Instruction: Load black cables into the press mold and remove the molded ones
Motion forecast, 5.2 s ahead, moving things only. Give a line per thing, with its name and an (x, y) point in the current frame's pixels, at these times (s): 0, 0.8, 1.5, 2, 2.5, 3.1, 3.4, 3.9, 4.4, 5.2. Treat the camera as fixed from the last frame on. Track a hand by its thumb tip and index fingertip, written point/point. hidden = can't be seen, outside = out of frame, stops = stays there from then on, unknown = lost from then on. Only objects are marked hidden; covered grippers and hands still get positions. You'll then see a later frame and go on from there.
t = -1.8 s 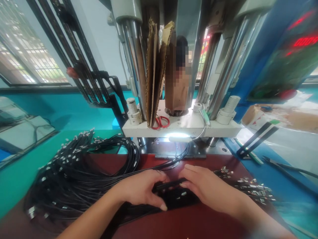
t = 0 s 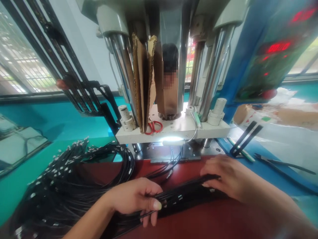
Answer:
bunch of black cables with metal plugs: (174, 191) (181, 179) (179, 176) (185, 177) (182, 178) (191, 182) (193, 188) (193, 190) (183, 199) (171, 183)
left hand: (164, 209)/(160, 214) (186, 187)/(183, 185) (187, 185)/(183, 180) (185, 183)/(186, 182) (183, 179)/(184, 178) (204, 192)/(200, 190) (202, 221)/(199, 208) (197, 217)/(195, 213) (196, 219)/(198, 217) (180, 171)/(184, 174)
right hand: (203, 183)/(200, 179) outside/(213, 230) (197, 167)/(192, 153) (194, 163)/(192, 164) (193, 159)/(195, 162) (192, 168)/(190, 173) (197, 171)/(191, 165) (198, 169)/(192, 161) (175, 185)/(181, 192) outside

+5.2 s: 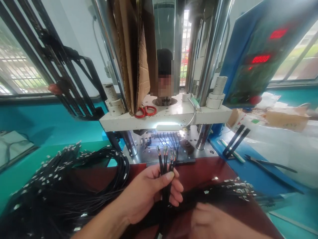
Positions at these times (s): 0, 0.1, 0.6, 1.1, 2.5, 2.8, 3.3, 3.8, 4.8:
bunch of black cables with metal plugs: (166, 186) (165, 187) (193, 218) (184, 196) (183, 187) (182, 187) (183, 189) (180, 185) (182, 187)
long metal plug holder bar: (173, 163) (173, 163) (173, 163) (171, 162) (196, 163) (190, 159) (187, 160) (196, 164) (191, 158)
left hand: (175, 174)/(178, 176) (171, 174)/(177, 178) (208, 217)/(206, 214) (190, 181)/(190, 180) (198, 175)/(196, 180) (198, 177)/(200, 184) (198, 180)/(198, 185) (191, 174)/(190, 175) (192, 169)/(193, 176)
right hand: outside outside (197, 172)/(195, 178) (182, 159)/(178, 159) (201, 157)/(193, 153) (197, 160)/(190, 154) (195, 162)/(188, 158) (200, 159)/(193, 155) (199, 159)/(192, 154)

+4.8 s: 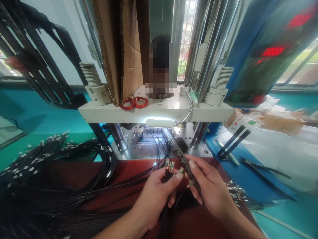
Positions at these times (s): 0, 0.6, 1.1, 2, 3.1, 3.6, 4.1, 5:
long metal plug holder bar: (182, 160) (181, 160) (178, 160) (187, 172) (185, 170) (184, 170) (183, 171) (185, 173)
left hand: (182, 173)/(182, 179) (188, 177)/(187, 186) (187, 178)/(185, 188) (185, 187)/(181, 176) (184, 186)/(180, 185) (185, 187)/(182, 190) (184, 187)/(180, 189) (175, 175)/(175, 173)
right hand: (191, 161)/(184, 154) (191, 162)/(184, 155) (187, 165)/(181, 157) (194, 172)/(186, 165) stops

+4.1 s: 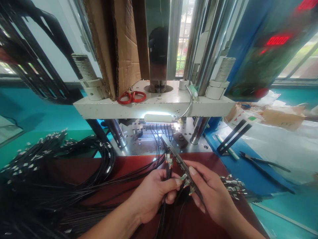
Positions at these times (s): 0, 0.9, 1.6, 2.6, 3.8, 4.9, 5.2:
bunch of black cables with metal plugs: (170, 189) (166, 189) (168, 190) (167, 190) (169, 194) stops
left hand: (183, 181)/(180, 184) (175, 170)/(174, 168) (179, 171)/(176, 178) (173, 167)/(172, 165) (176, 166)/(173, 175) (168, 166)/(162, 166) (168, 166)/(162, 167)

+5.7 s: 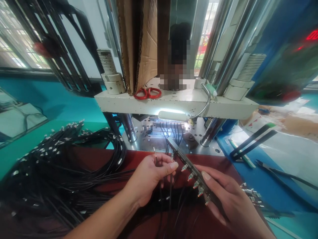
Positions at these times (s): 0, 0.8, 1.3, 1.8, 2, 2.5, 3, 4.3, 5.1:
bunch of black cables with metal plugs: (176, 193) (174, 196) (175, 195) (177, 194) (177, 195) (177, 196) (176, 197) (176, 201) (183, 204)
long metal plug holder bar: (194, 171) (189, 172) (193, 170) (194, 169) (194, 170) (193, 171) (192, 172) (189, 175) (200, 182)
left hand: (178, 163)/(173, 164) (179, 165)/(175, 174) (174, 158)/(171, 164) (170, 156)/(170, 156) (173, 158)/(170, 159) (174, 162)/(175, 169) (176, 162)/(173, 172) (176, 161)/(175, 173) (177, 142)/(175, 145)
right hand: (205, 172)/(191, 166) (200, 176)/(190, 169) (204, 173)/(191, 167) (206, 173)/(195, 167) (206, 173)/(195, 165) (204, 180)/(194, 170) (202, 188)/(193, 172) (199, 179)/(188, 171) (206, 197)/(200, 187)

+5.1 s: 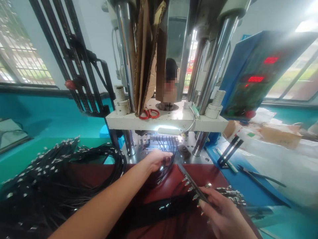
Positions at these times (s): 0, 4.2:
long metal plug holder bar: (194, 186) (203, 200)
left hand: (173, 153)/(172, 155) (178, 171)/(185, 172)

